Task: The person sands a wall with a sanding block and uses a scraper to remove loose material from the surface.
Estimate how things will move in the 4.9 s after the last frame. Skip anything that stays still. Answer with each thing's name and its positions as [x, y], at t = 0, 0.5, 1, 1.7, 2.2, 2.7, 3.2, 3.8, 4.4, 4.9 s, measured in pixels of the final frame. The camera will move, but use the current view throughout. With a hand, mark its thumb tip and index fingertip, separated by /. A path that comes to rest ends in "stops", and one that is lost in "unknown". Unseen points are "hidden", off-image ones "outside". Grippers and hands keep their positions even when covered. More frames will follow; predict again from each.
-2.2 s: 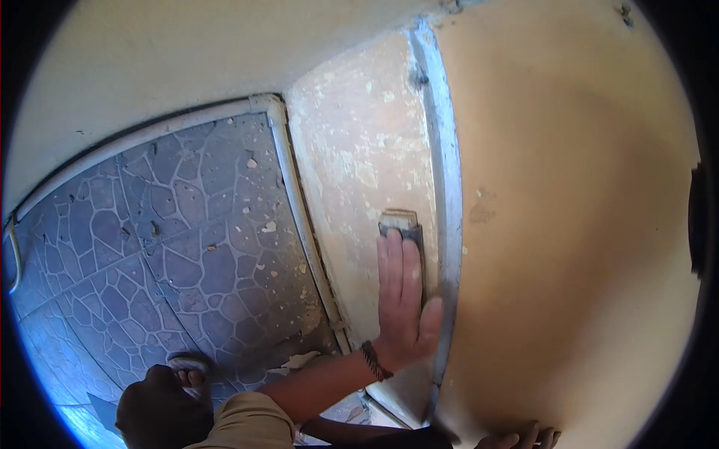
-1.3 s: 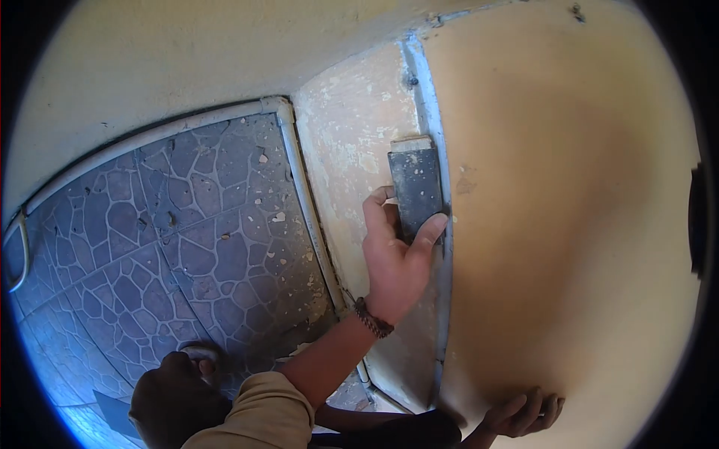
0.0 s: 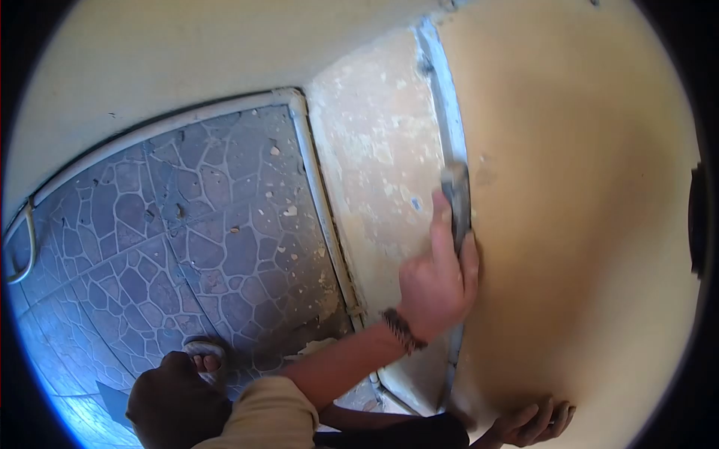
wooden sanding block with gray sandpaper: [458, 208] [455, 176] [451, 258] [459, 226] [449, 140] [449, 119] [417, 306] [492, 369] [498, 401] [483, 395]
left hand: [466, 215]/[421, 165] [466, 190]/[413, 138] [448, 280]/[421, 238] [468, 227]/[437, 185] [462, 169]/[430, 130] [464, 151]/[426, 115] [426, 328]/[398, 280] [444, 281]/[434, 248] [406, 381]/[429, 377] [443, 318]/[430, 285]
right hand: [535, 405]/[552, 397] [541, 408]/[556, 396] [539, 406]/[554, 397] [542, 408]/[557, 399] [539, 412]/[554, 405] [541, 407]/[554, 400] [505, 421]/[524, 405] [481, 396]/[474, 386] [491, 418]/[493, 409] [471, 417]/[487, 404]

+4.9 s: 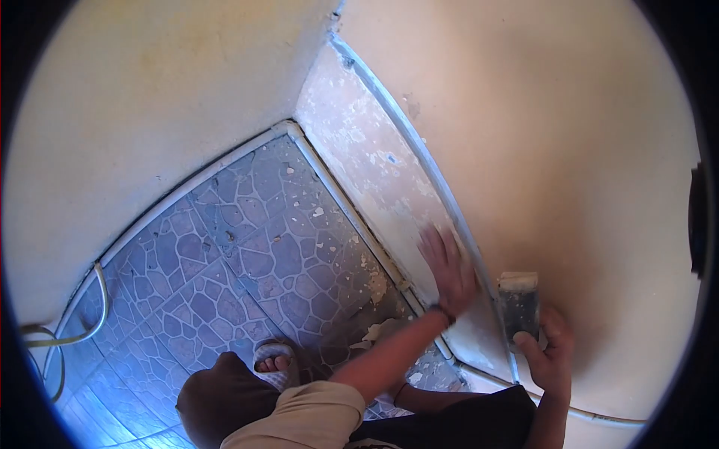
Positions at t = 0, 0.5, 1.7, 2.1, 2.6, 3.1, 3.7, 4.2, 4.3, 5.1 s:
wooden sanding block with gray sandpaper: [519, 311] [506, 250] [469, 270] [422, 251] [362, 177] [340, 124] [336, 110] [377, 148] [329, 107] [305, 134]
left hand: [461, 251]/[435, 223] [449, 239]/[415, 214] [456, 240]/[432, 210] [425, 254]/[422, 215] [378, 177]/[338, 173] [348, 127]/[319, 127] [351, 126]/[330, 119] [382, 155]/[358, 140] [339, 118]/[327, 113] [312, 138]/[306, 142]
right hand: [515, 338]/[528, 320] [505, 284]/[510, 264] [476, 298]/[475, 275] [444, 284]/[447, 236] [631, 269]/[652, 250] [629, 258]/[646, 242] [604, 239]/[635, 224] [591, 232]/[630, 220] [587, 232]/[627, 219] [581, 234]/[624, 219]

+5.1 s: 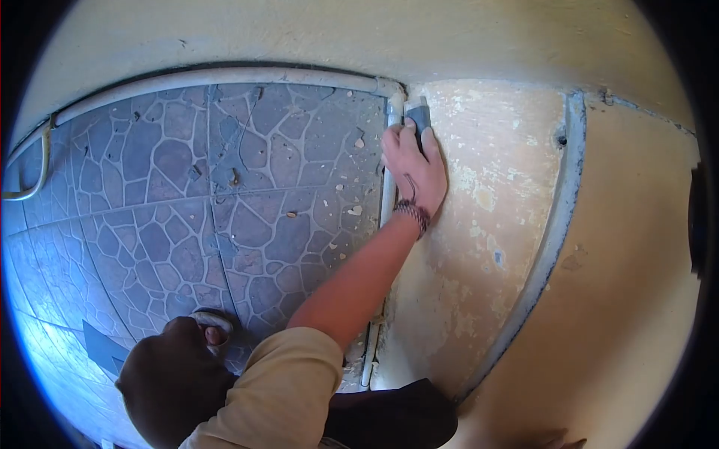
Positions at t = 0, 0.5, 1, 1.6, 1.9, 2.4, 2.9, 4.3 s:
wooden sanding block with gray sandpaper: [419, 126] [426, 167] [417, 126] [425, 121] [429, 134] [418, 118] [416, 107] [446, 220]
left hand: [426, 142]/[410, 134] [436, 191]/[414, 162] [423, 150]/[408, 132] [423, 140]/[412, 122] [428, 143]/[415, 129] [422, 126]/[408, 118] [419, 116]/[409, 116] [435, 215]/[421, 191]
right hand: [564, 437]/[585, 442] [566, 436]/[586, 440] [567, 433]/[587, 439] [567, 433]/[588, 438] [568, 434]/[586, 438] [564, 434]/[584, 438] [563, 441]/[587, 440] [476, 364]/[501, 350]

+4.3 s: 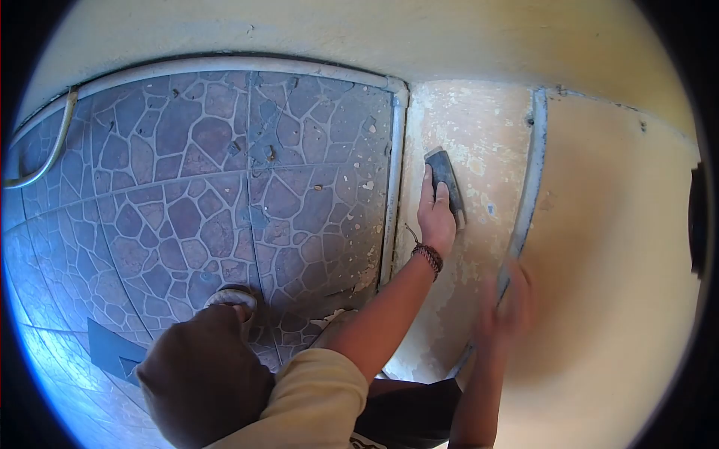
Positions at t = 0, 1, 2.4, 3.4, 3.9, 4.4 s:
wooden sanding block with gray sandpaper: [446, 186] [415, 101] [438, 133] [440, 148] [433, 122] [443, 165]
left hand: [438, 183]/[424, 165] [426, 129]/[425, 135] [454, 157]/[432, 121] [435, 177]/[430, 153] [446, 137]/[425, 114] [448, 181]/[439, 150]
right hand: [492, 278]/[509, 263] [413, 114]/[421, 99] [446, 122]/[450, 120] [439, 185]/[438, 161] [533, 298]/[537, 287] [531, 301]/[545, 292]

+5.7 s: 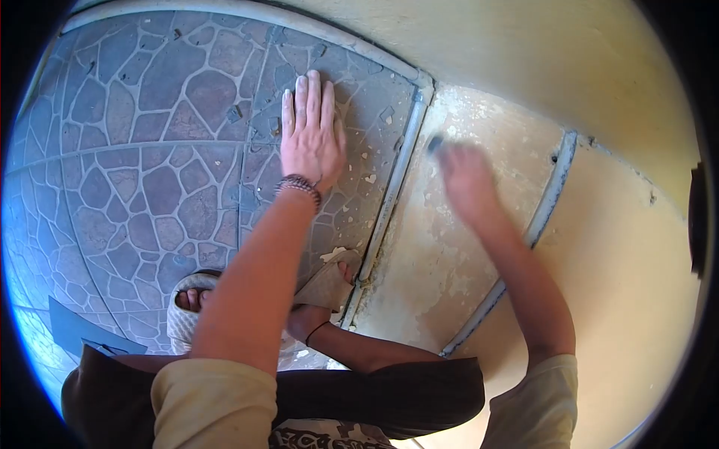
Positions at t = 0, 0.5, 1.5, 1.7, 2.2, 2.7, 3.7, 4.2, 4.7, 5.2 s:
wooden sanding block with gray sandpaper: [447, 154] [449, 173] [468, 114] [436, 180] [440, 156] [469, 120] [428, 181] [452, 148] [428, 254] [543, 154]
left hand: [341, 123]/[332, 84] [357, 133]/[343, 84] unknown
right hand: [446, 169]/[445, 150] [435, 186]/[427, 171] [463, 126]/[462, 111] [434, 194]/[435, 185] [434, 166]/[437, 156] [449, 154]/[451, 145] [420, 191]/[424, 182] [428, 178]/[436, 178] [441, 245]/[445, 241] [531, 181]/[535, 178]

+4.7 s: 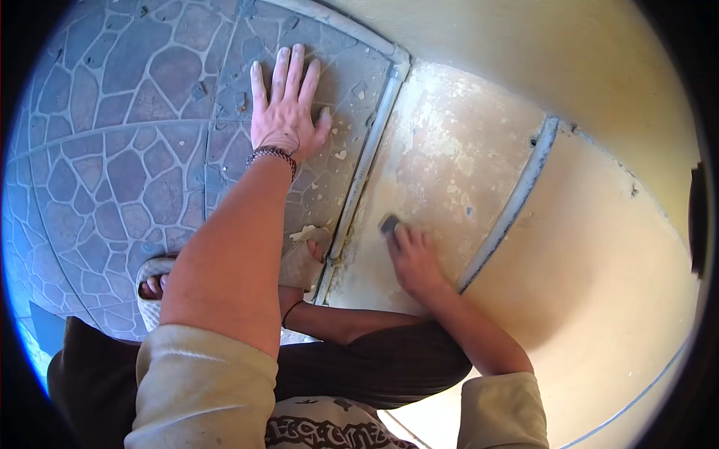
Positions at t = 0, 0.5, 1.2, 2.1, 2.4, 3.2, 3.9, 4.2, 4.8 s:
wooden sanding block with gray sandpaper: [399, 232] [521, 135] [434, 160] [437, 102] [389, 195] [413, 197] [365, 269] [401, 252] [405, 333]
right hand: [413, 224]/[417, 220] [508, 162]/[512, 159] [411, 206]/[413, 200] [399, 185]/[402, 178] [376, 220]/[377, 215] [394, 224]/[395, 212] [487, 368]/[491, 367] [476, 373]/[480, 370] [460, 381]/[464, 378]

